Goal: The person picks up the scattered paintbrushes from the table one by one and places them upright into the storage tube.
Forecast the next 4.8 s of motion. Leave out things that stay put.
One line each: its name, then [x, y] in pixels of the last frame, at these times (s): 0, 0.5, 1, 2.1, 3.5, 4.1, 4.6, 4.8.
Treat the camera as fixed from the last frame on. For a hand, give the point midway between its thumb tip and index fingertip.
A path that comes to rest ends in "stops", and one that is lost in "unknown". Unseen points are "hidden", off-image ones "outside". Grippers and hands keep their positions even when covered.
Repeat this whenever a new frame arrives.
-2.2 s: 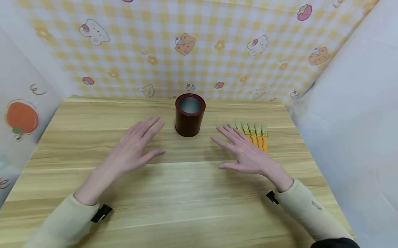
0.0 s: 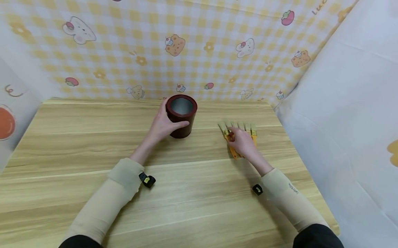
dark red cylindrical storage tube: [181, 117] [180, 124] [178, 134] [182, 141] stops
orange-handled paintbrush: [229, 138] [227, 140] [225, 139] [215, 106] [181, 132] stops
left hand: [177, 109] [176, 116] [176, 127] [179, 135] stops
right hand: [226, 135] [226, 136] [224, 134] [213, 104] [215, 104] [227, 107] [231, 122] [231, 127]

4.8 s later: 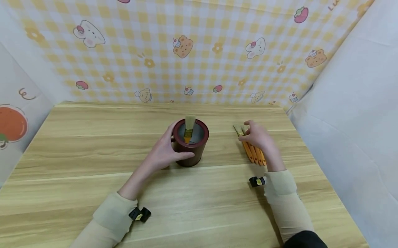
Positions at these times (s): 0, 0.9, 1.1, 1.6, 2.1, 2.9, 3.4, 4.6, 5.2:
orange-handled paintbrush: [244, 143] [241, 142] [240, 138] [239, 120] [240, 110] [207, 127] [195, 140] stops
right hand: [240, 130] [238, 136] [238, 130] [238, 115] [241, 106] [215, 119] [226, 110] [247, 122] [246, 127]

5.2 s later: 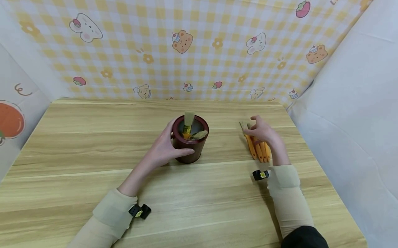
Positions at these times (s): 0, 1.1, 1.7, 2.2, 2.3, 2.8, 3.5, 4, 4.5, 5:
orange-handled paintbrush: [249, 141] [242, 131] [240, 114] [241, 105] [241, 104] [222, 112] [196, 128] stops
right hand: [246, 124] [241, 124] [240, 108] [244, 101] [245, 101] [226, 109] [218, 111] [241, 99] [263, 99] [259, 118]

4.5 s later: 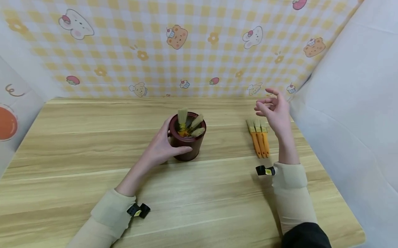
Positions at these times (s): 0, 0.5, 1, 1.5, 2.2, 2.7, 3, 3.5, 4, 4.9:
orange-handled paintbrush: [254, 138] [254, 138] [254, 138] [248, 136] [242, 132] [239, 119] [236, 110] [241, 101] [214, 112] [190, 131]
right hand: [260, 95] [257, 114] [253, 120] [246, 123] [240, 122] [237, 109] [236, 102] [245, 96] [220, 107] [213, 109]

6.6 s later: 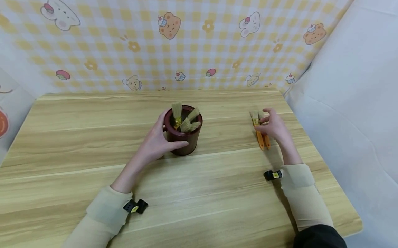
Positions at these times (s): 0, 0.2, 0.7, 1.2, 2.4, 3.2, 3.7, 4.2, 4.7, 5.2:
orange-handled paintbrush: [257, 130] [257, 129] [254, 127] [251, 115] [210, 96] [185, 116] [180, 119] stops
right hand: [258, 118] [257, 120] [255, 122] [251, 112] [211, 94] [186, 111] [189, 105] [221, 95] [256, 95] [269, 104]

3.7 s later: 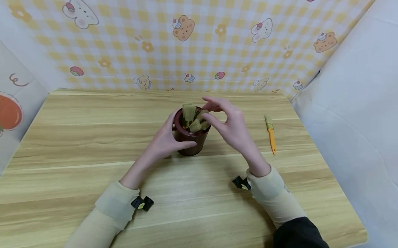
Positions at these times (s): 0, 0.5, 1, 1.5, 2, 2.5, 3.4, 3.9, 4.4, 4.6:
orange-handled paintbrush: [271, 134] [271, 134] [271, 134] [271, 134] [271, 134] [275, 133] [272, 125] [272, 104] [261, 83] [249, 82]
right hand: [201, 106] [232, 98] [265, 99] [278, 109] [276, 122] [272, 129] [272, 122] [272, 103] [260, 84] [247, 82]

